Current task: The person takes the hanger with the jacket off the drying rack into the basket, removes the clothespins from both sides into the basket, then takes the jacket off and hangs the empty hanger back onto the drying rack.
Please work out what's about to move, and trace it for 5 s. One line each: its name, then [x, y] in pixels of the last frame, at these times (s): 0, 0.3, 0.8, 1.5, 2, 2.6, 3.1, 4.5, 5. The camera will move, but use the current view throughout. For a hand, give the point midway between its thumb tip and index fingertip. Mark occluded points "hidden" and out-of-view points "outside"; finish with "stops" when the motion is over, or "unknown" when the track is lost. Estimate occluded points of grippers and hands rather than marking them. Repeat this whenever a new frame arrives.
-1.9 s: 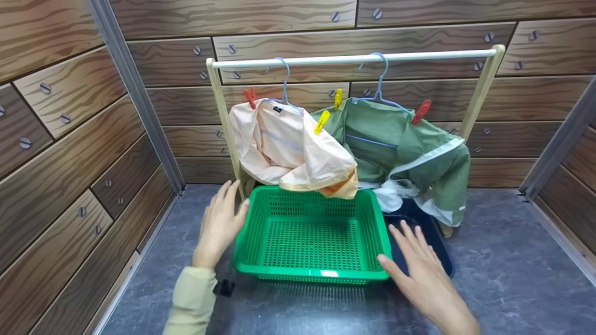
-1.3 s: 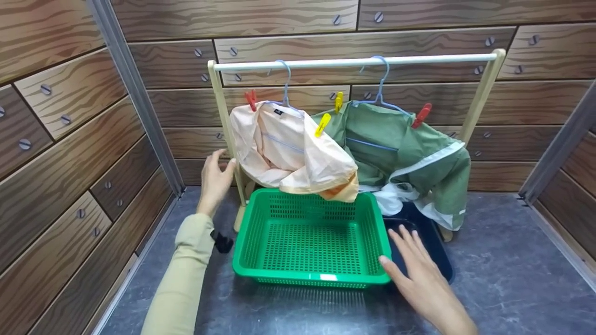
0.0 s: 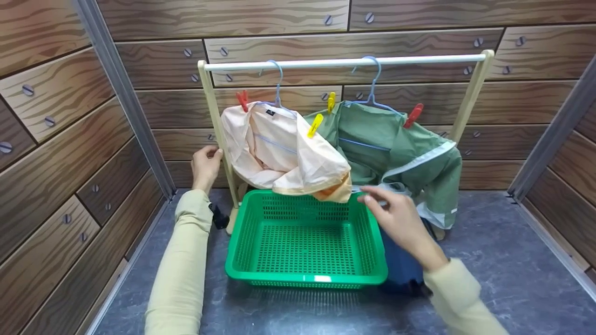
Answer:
peach and light blue jacket: [286, 154] [286, 154] [286, 154] [284, 153] [293, 141] [307, 143] [309, 152] [304, 189] [304, 198]
blue wire hanger: [277, 125] [277, 125] [277, 124] [276, 123] [290, 104] [308, 106] [308, 119] [304, 174] [302, 193]
yellow clothespin: [315, 126] [315, 126] [315, 126] [315, 117] [334, 100] [356, 99] [357, 110] [359, 163] [356, 183]
red clothespin: [243, 100] [243, 100] [243, 100] [239, 106] [250, 85] [263, 90] [260, 109] [249, 162] [248, 186]
left hand: [232, 155] [232, 155] [232, 155] [232, 155] [232, 154] [226, 145] [252, 131] [238, 185] [239, 208]
right hand: [367, 198] [355, 169] [335, 155] [336, 142] [354, 127] [375, 124] [376, 134] [382, 187] [379, 205]

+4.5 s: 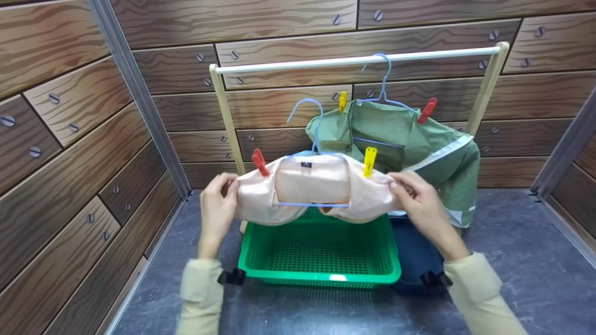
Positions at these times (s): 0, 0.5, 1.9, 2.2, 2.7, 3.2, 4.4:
peach and light blue jacket: [315, 188] [315, 198] [316, 204] [316, 206] [317, 206] [317, 207] [322, 204]
blue wire hanger: [314, 173] [313, 192] [316, 206] [320, 211] [326, 214] stops
yellow clothespin: [370, 161] [367, 182] [370, 195] [375, 207] [380, 211] [382, 214] [435, 231]
red clothespin: [260, 162] [259, 186] [263, 198] [266, 201] [271, 205] stops
left hand: [249, 185] [251, 207] [256, 217] [258, 218] stops
right hand: [393, 185] [391, 204] [394, 214] [393, 206] [389, 209] [392, 216] [443, 232]

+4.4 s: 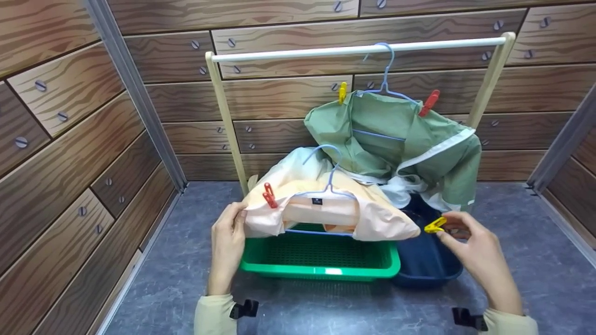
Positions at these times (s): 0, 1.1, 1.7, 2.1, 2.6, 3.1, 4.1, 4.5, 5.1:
peach and light blue jacket: [321, 197] [310, 189] [320, 186] [318, 186] [326, 186] [311, 196] [318, 196] stops
blue wire hanger: [325, 205] [323, 194] [326, 188] [329, 192] [331, 192] [325, 204] [324, 202] stops
yellow clothespin: [435, 225] [426, 263] stops
red clothespin: [269, 195] [268, 194] [266, 194] [269, 199] [269, 188] [339, 196] [442, 215] [432, 224] hidden
right hand: [442, 225] [305, 219] [272, 197] [274, 206] [276, 193] [348, 202] [451, 215] [440, 221] [384, 204]

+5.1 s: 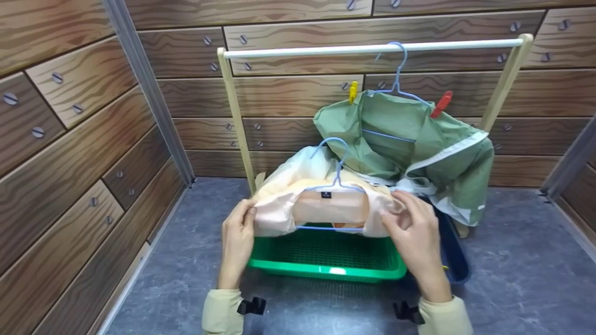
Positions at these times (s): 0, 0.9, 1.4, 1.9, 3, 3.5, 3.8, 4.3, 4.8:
peach and light blue jacket: [324, 195] [328, 198] [328, 198] [332, 200] [323, 208] stops
blue wire hanger: [333, 198] [338, 194] [334, 194] [325, 197] [319, 197] [323, 199] [324, 200] [330, 202] [331, 207]
right hand: [392, 206] [414, 205] [424, 205] [429, 207] [397, 227] [368, 250] [396, 232] [410, 216] [410, 225]

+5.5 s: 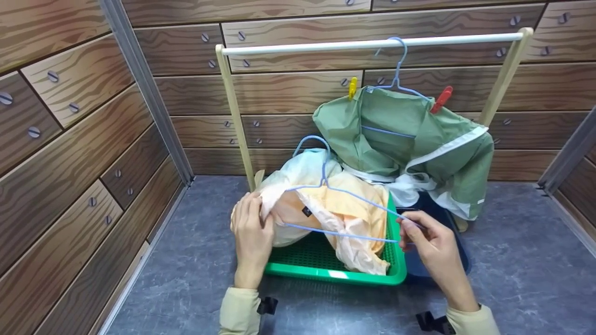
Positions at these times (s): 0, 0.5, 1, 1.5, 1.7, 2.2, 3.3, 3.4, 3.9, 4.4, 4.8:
blue wire hanger: [326, 204] [328, 206] [346, 208] [353, 209] [353, 209] [359, 200] [354, 199] stops
left hand: [278, 209] [275, 206] [259, 209] [260, 213] [260, 213] [283, 220] [254, 213] [252, 205] [231, 167] [244, 146] [249, 141]
right hand: [406, 224] [408, 226] [426, 226] [429, 226] [430, 226] [438, 223] [436, 217] stops

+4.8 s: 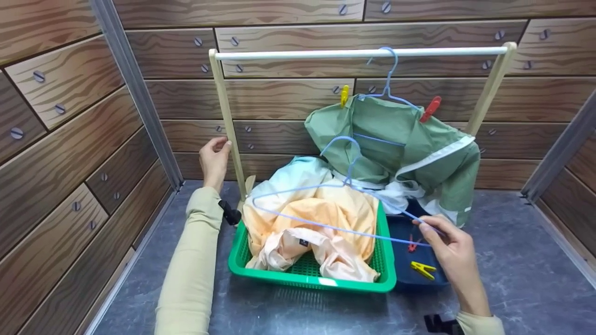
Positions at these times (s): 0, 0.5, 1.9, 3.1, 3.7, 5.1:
blue wire hanger: [342, 203] [339, 202] [319, 102] [306, 116] [300, 117] [300, 117]
left hand: [240, 146] [240, 145] [240, 146] [240, 149] [285, 175] [283, 189]
right hand: [424, 225] [418, 223] [386, 120] [366, 140] [365, 171] [357, 198]

